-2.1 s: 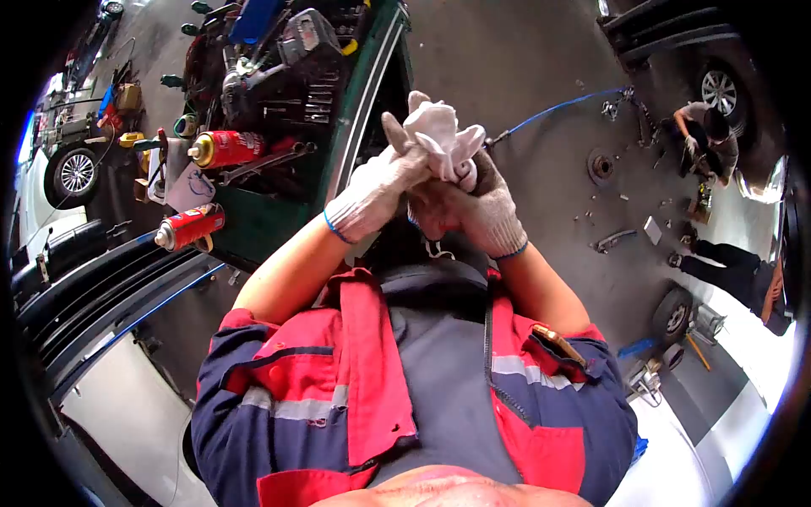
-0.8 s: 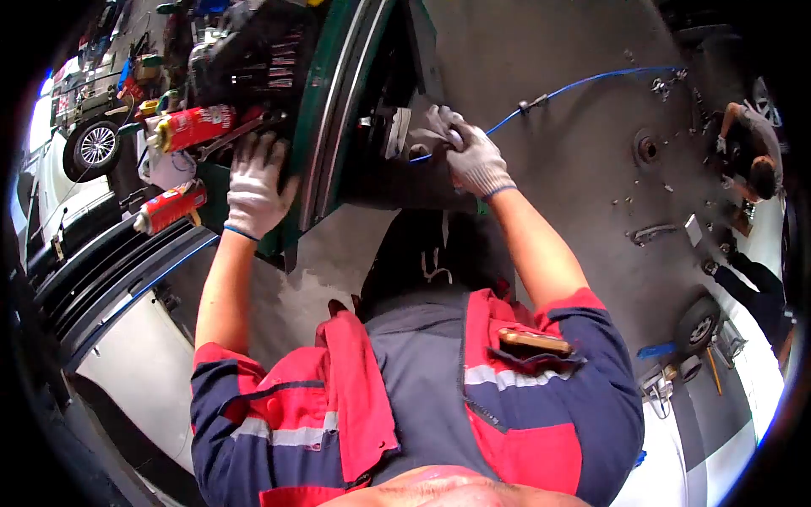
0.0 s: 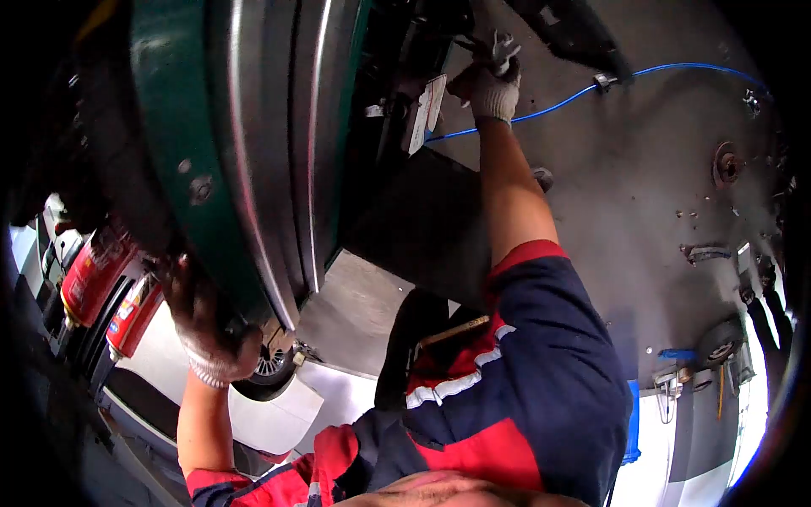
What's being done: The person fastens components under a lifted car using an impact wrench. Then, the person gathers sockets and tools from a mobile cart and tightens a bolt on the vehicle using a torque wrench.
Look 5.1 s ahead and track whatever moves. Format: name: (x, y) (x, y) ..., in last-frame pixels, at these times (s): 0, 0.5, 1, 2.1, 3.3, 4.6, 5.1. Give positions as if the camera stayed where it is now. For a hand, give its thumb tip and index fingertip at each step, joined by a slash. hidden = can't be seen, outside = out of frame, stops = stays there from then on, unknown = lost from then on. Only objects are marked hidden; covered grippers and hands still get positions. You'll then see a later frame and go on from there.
bunch of white work gloves: (499, 53) (473, 29) hidden hidden hidden hidden hidden
left hand: (240, 320)/(207, 266) (241, 311)/(204, 259) (237, 324)/(209, 262) (227, 359)/(191, 319) (34, 203)/(62, 161) unknown
right hand: (477, 64)/(497, 57) (459, 35)/(493, 25) outside (349, 87)/outside unknown

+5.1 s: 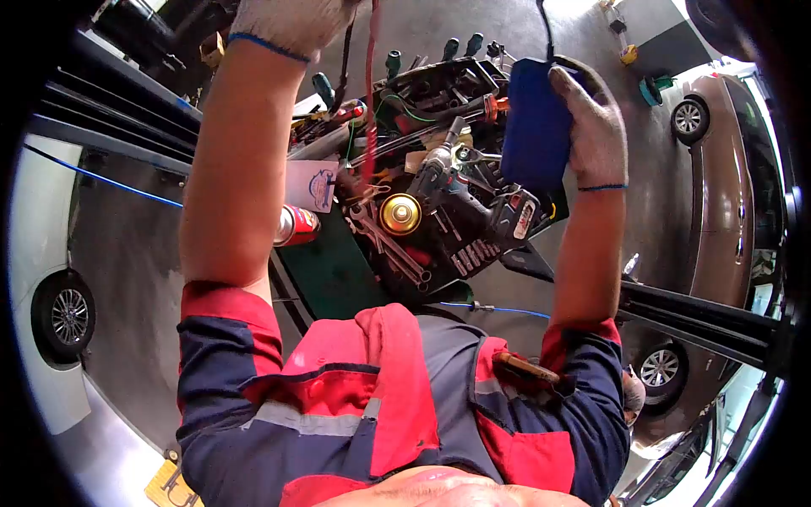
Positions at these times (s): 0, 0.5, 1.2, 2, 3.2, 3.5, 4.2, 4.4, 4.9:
blue battery tester with clamp leads: (537, 124) (719, 290) (491, 398) (329, 441) (301, 413) (295, 416) (288, 415) (288, 416) (303, 430)
left hand: outside (452, 272)/(495, 215) (464, 367)/(463, 333) (287, 413)/(312, 393) (303, 404)/(304, 363) (296, 404)/(298, 358) (251, 403)/(278, 373) (253, 404)/(278, 376) (283, 432)/(302, 399)
right hand: (561, 72)/(552, 68) (735, 248)/(733, 224) (517, 382)/(524, 348) (344, 412)/(349, 369) (345, 370)/(336, 349) (334, 384)/(326, 366) (301, 414)/(296, 380) (301, 417)/(298, 381) (312, 403)/(307, 380)

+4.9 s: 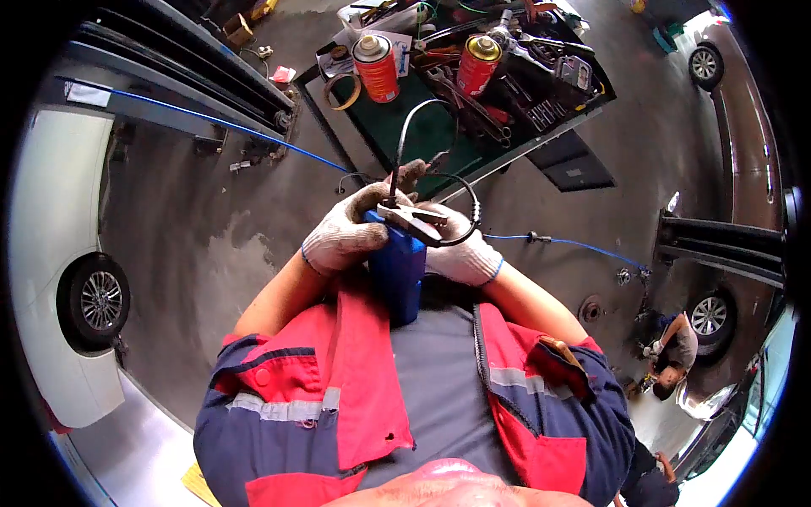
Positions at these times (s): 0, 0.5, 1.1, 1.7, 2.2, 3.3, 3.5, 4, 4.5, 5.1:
blue battery tester with clamp leads: (398, 264) (403, 259) (350, 241) (375, 271) hidden (652, 146) (656, 109) (638, 101) hidden hidden
left hand: (378, 238)/(404, 200) (402, 226)/(409, 196) (335, 233)/(340, 188) (347, 288)/(372, 263) (472, 255)/(501, 235) (502, 156)/(510, 137) stops
right hand: (402, 246)/(398, 214) (442, 190)/(433, 165) (424, 243)/(415, 202) (406, 223)/(400, 215) (680, 202)/(645, 164) (662, 94)/(655, 99) (691, 88)/(682, 92) (618, 89)/(614, 88) (603, 124)/(601, 128) (526, 19)/(518, 8)

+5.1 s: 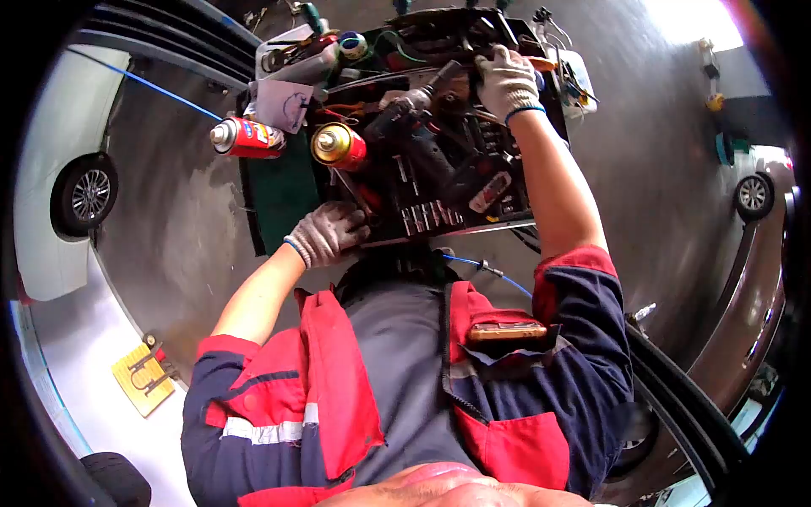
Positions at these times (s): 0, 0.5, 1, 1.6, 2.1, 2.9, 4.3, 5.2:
chrome torque wrench with orange handle: (424, 76) (423, 64) (584, 95) (567, 281) (588, 314) (401, 363) (348, 424) (336, 419)
steel socket: (446, 74) (446, 74) (446, 74) (455, 59) (465, 44) hidden hidden hidden
tool cart drawer with socket tray: (442, 222) (442, 222) (442, 222) (442, 222) (442, 222) (442, 222) (416, 316) (443, 369)
left hand: (354, 247)/(364, 232) (350, 252)/(364, 231) (362, 261)/(373, 246) (452, 78)/(437, 72) (482, 64)/(475, 59) (422, 333)/(426, 314) (392, 336)/(402, 326) (505, 257)/(499, 241)
right hand: (483, 79)/(483, 61) (490, 54)/(488, 45) (621, 139)/(633, 151) (510, 335)/(512, 342) (532, 338)/(531, 337) (394, 348)/(409, 338) (342, 415)/(357, 412) (334, 410)/(347, 411)

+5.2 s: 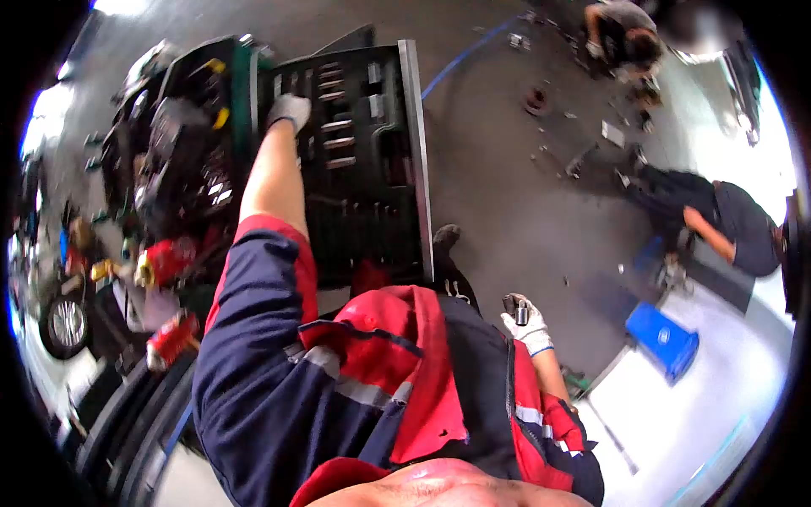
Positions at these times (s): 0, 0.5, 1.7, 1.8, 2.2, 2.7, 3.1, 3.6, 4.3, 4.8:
chrome torque wrench with orange handle: (520, 313) (508, 316) (603, 318) (620, 318) (650, 332) (648, 350) (644, 375) (629, 386) (652, 425) (688, 388)
steel socket: hidden (322, 75) (560, 277) (602, 322) (657, 332) (655, 333) (654, 339) (636, 363) (708, 408) (739, 373)
chrome socket extension bar: hidden (328, 87) (567, 288) (612, 325) (638, 337) (660, 336) (660, 325) (646, 350) (686, 408) (717, 375)
left hand: (302, 95)/(293, 103) (344, 102)/(340, 104) (565, 301)/(562, 287) (605, 334)/(610, 327) (628, 344)/(639, 342) (665, 349)/(668, 345) (663, 322)/(664, 325) (645, 356)/(649, 337) (668, 419)/(676, 406) (708, 384)/(705, 377)
right hand: (501, 315)/(510, 298) (493, 317)/(506, 301) (606, 305)/(612, 296) (630, 302)/(633, 295) (666, 318)/(661, 313) (663, 332)/(666, 326) (650, 364)/(666, 348) (629, 384)/(647, 362) (658, 408)/(676, 417) (692, 379)/(704, 381)

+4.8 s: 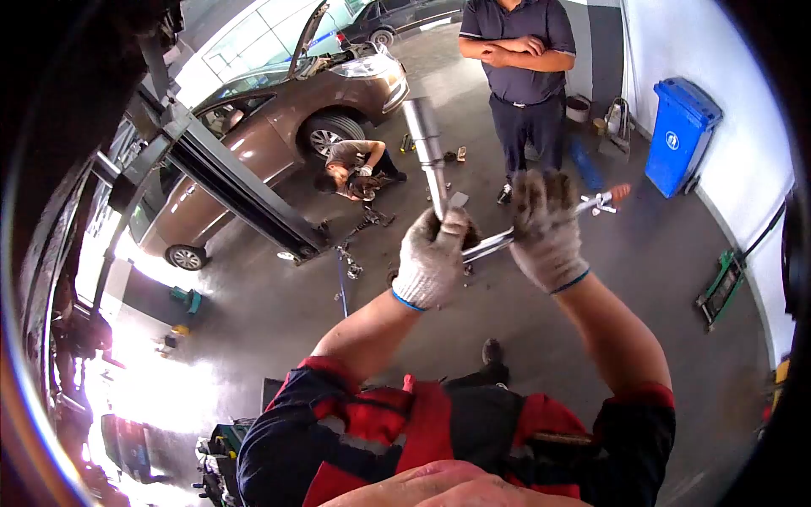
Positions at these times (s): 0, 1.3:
chrome torque wrench with orange handle: (509, 237) (499, 11)
steel socket: (421, 123) outside
chrome socket extension bar: (437, 190) outside
left hand: (456, 207)/(464, 213) outside/(399, 7)
right hand: (519, 215)/(520, 178) outside

